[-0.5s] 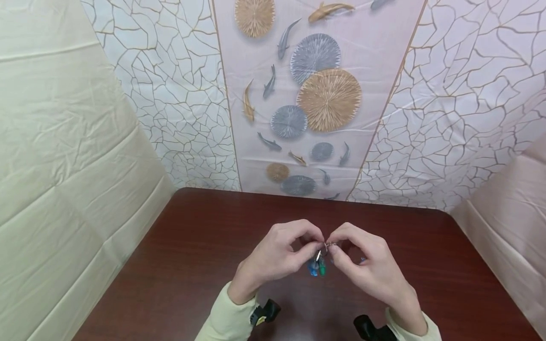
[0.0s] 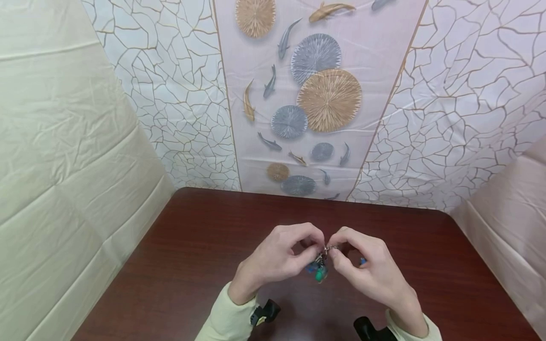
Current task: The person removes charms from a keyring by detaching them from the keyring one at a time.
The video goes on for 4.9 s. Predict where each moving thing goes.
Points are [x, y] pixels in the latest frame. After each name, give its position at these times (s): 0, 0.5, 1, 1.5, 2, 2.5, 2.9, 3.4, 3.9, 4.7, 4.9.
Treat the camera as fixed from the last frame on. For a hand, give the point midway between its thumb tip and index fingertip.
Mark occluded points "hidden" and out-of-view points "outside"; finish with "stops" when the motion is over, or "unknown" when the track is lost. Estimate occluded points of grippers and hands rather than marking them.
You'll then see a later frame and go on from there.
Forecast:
gray animal charm: hidden hidden [348, 262] [345, 258] [345, 259] [343, 261] [345, 258] [343, 258] [340, 260] stops
right hand: [336, 251] [337, 257] [332, 258] [330, 257] [331, 258] [329, 260] [331, 258] [330, 258] [327, 259] stops

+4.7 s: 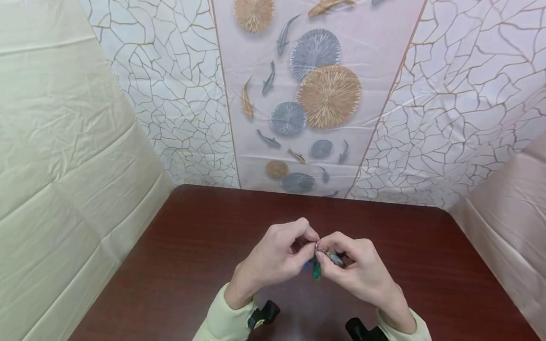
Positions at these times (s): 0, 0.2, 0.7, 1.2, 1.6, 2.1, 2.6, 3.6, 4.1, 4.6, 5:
gray animal charm: [335, 259] [335, 259] [334, 257] [333, 254] [334, 256] [333, 258] [335, 258] [337, 258] [347, 258] [346, 256] [344, 255]

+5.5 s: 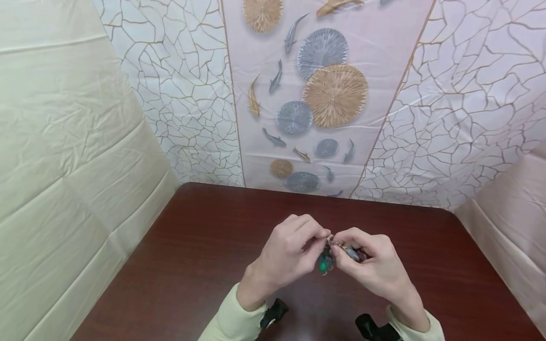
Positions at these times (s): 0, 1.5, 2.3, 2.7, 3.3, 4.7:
keyring with colorful charms: [327, 257] [322, 254] [319, 251] [318, 246] [311, 240] [305, 237]
gray animal charm: [352, 253] [346, 251] [344, 252] [343, 251] [348, 252] [379, 260]
left hand: [331, 235] [326, 234] [323, 232] [321, 228] [318, 221] [310, 218]
right hand: [337, 248] [333, 247] [331, 248] [329, 252] [334, 255] [367, 246]

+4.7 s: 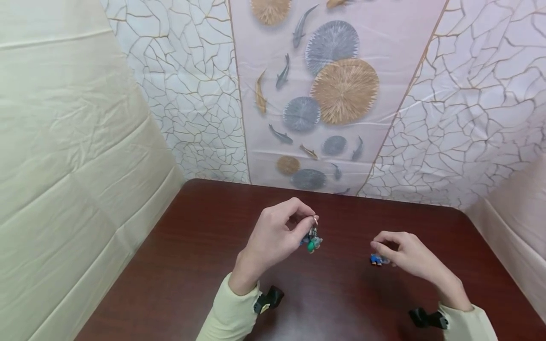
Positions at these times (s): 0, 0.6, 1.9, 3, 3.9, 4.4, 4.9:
gray animal charm: [388, 260] [399, 268] stops
right hand: [376, 247] [385, 252] [399, 260] [373, 238] [345, 238] [332, 242] [319, 241]

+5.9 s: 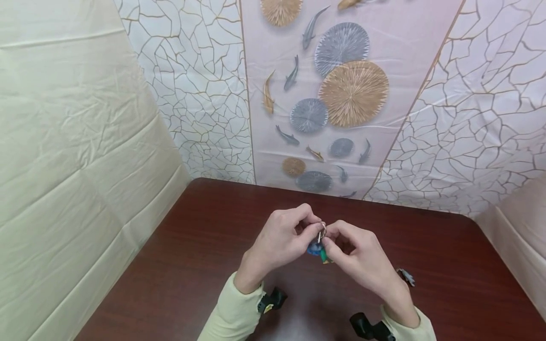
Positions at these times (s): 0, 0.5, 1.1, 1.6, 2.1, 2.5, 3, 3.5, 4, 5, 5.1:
keyring with colorful charms: [319, 244] [322, 248] [322, 250] [322, 252] [323, 253] stops

